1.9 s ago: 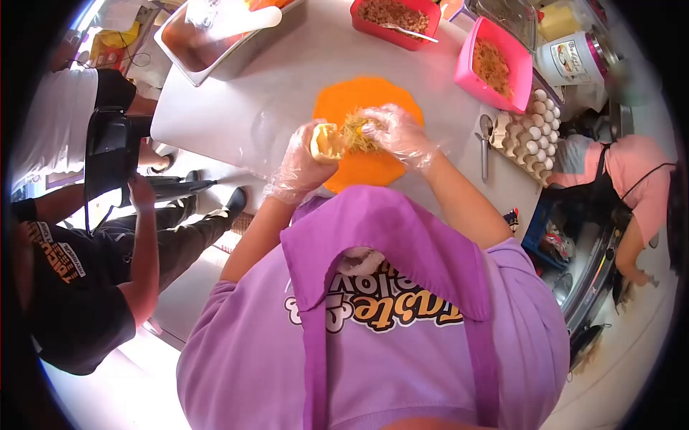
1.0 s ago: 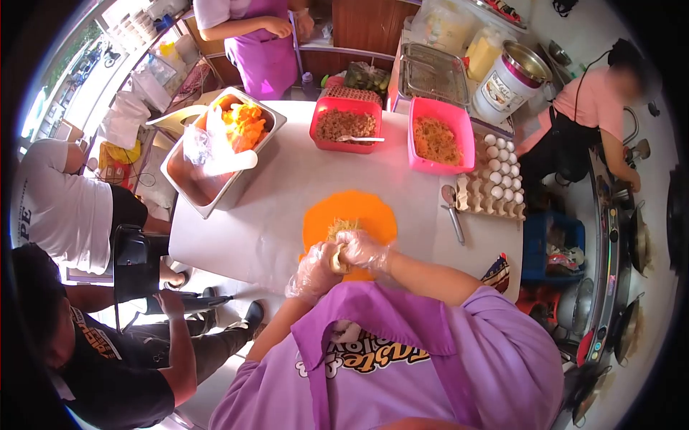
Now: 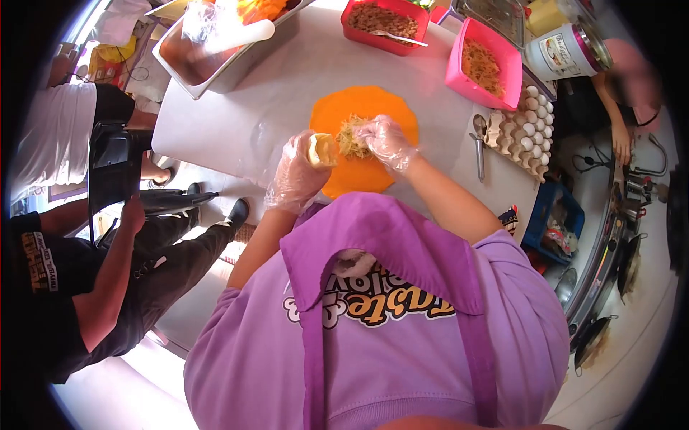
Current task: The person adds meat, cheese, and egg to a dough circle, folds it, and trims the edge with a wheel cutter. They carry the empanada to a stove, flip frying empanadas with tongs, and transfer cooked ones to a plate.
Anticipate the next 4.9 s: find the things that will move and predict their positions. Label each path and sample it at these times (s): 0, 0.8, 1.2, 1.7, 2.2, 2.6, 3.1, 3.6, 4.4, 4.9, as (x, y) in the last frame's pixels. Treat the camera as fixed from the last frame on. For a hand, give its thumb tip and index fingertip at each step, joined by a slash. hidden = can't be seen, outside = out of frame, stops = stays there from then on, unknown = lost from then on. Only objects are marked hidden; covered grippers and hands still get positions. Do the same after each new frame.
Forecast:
pale yellow cheese block: (322, 149) (344, 158) (348, 161) (307, 147) (307, 149) (323, 150) (337, 157) stops
left hand: (325, 160)/(316, 134) (350, 158)/(347, 140) (349, 161)/(348, 146) (311, 151)/(297, 132) (311, 156)/(296, 132) (329, 152)/(318, 129) (338, 157)/(337, 139) (343, 155)/(341, 139) (338, 156)/(341, 141) (333, 157)/(335, 137)
right hand: (360, 135)/(358, 131) (338, 158)/(339, 145) (344, 155)/(342, 150) (378, 124)/(382, 112) (354, 132)/(351, 131) (329, 154)/(320, 130) (330, 167)/(324, 139) (335, 156)/(336, 145) (331, 163)/(327, 151) (345, 154)/(348, 148)

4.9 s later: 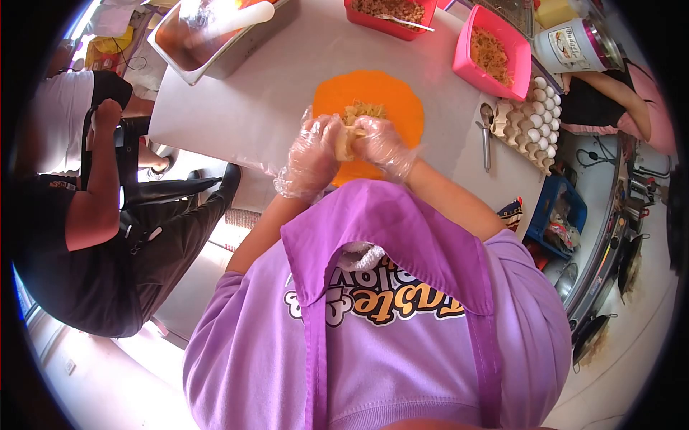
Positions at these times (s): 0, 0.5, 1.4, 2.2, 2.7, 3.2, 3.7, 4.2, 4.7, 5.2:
pale yellow cheese block: (346, 142) (306, 129) (477, 178) stops
white plastic spoon: (407, 21) (407, 21) (407, 21) (407, 21) (395, 21) outside (382, 16) (386, 0) (385, 12) (386, 14)
left hand: (336, 143)/(339, 121) (309, 131)/(295, 111) (347, 115)/(343, 95) (330, 110)/(320, 77) (290, 102)/(289, 84) stops
right hand: (348, 140)/(351, 133) (368, 123)/(368, 111) (472, 176)/(472, 160) (475, 90)/(477, 75) (403, 29)/(416, 32) outside (392, 19)/(388, 19) (398, 5)/(401, 8) (390, 9)/(398, 20) (386, 8)/(395, 18)

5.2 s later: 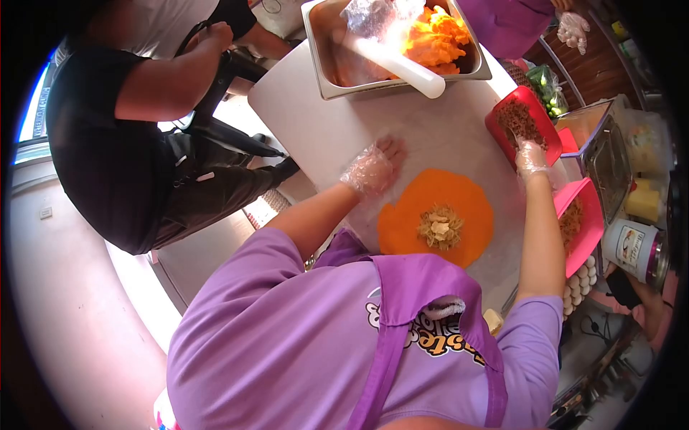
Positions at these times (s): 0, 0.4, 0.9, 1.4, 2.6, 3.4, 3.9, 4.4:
white plastic spoon: (518, 141) (526, 146) (531, 143) (529, 143) (527, 157) (537, 162) (530, 161) (518, 136)
right hand: (521, 134)/(521, 146) (530, 144)/(532, 156) (532, 146)/(535, 157) (532, 145)/(532, 159) (536, 166)/(536, 171) (542, 172)/(540, 168) (533, 165)/(533, 168) (518, 138)/(516, 138)

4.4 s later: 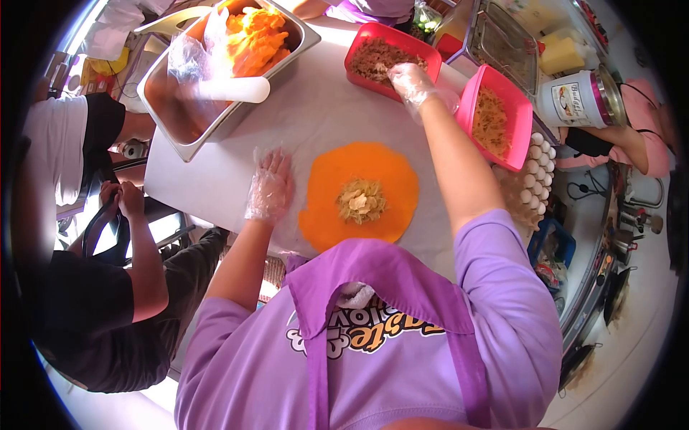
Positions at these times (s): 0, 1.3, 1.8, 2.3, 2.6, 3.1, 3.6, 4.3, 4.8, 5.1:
white plastic spoon: (388, 71) (397, 73) (399, 80) (406, 64) (382, 66) (383, 61) (376, 180) (378, 201) (398, 128) (408, 63)
right hand: (387, 73)/(387, 74) (410, 84)/(406, 84) (405, 84)/(407, 85) (407, 63)/(411, 70) (379, 70)/(380, 66) (387, 63)/(384, 63) (391, 188)/(381, 175) (404, 214)/(386, 202) (427, 150)/(414, 134) (412, 74)/(414, 69)

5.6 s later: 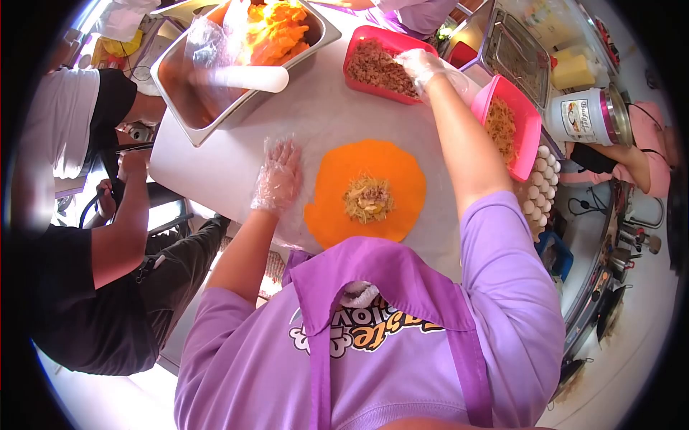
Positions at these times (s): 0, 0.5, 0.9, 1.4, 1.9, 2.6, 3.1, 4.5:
white plastic spoon: (398, 59) (394, 60) (403, 92) (386, 206) (406, 174) (390, 69) (400, 68) (400, 73)
right hand: (397, 62)/(395, 60) (394, 57)/(390, 60) (409, 97)/(407, 94) (396, 216)/(391, 204) (415, 194)/(412, 176) (392, 68)/(391, 68) (406, 72)/(404, 70) (412, 93)/(411, 80)

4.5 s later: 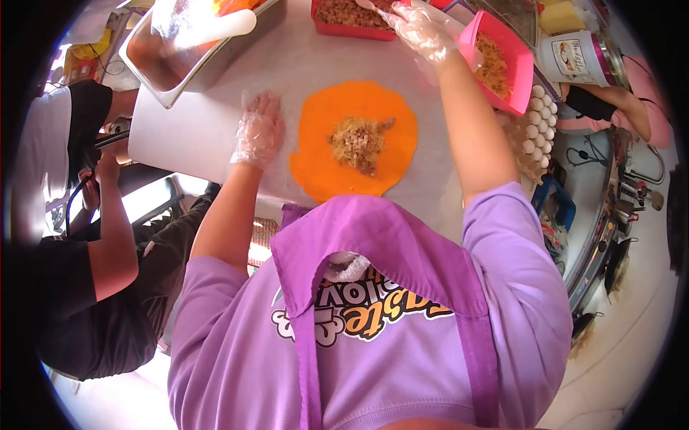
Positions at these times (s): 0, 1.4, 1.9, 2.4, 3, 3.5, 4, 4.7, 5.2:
white plastic spoon: (376, 9) (393, 25) stops
left hand: (276, 116)/(276, 97) (341, 162)/(346, 118) (348, 167)/(343, 125) (340, 172)/(342, 128) (352, 165)/(368, 107) (366, 167)/(375, 122) (360, 165)/(367, 119) (330, 156)/(338, 112) (343, 154)/(338, 111)
right hand: (392, 30)/(389, 19) (361, 180)/(366, 168) (370, 159)/(375, 150) (370, 154)/(375, 148) (362, 175)/(371, 114) (366, 167)/(365, 118) (361, 151)/(359, 134) (372, 164)/(384, 153) (386, 135)/(390, 125)

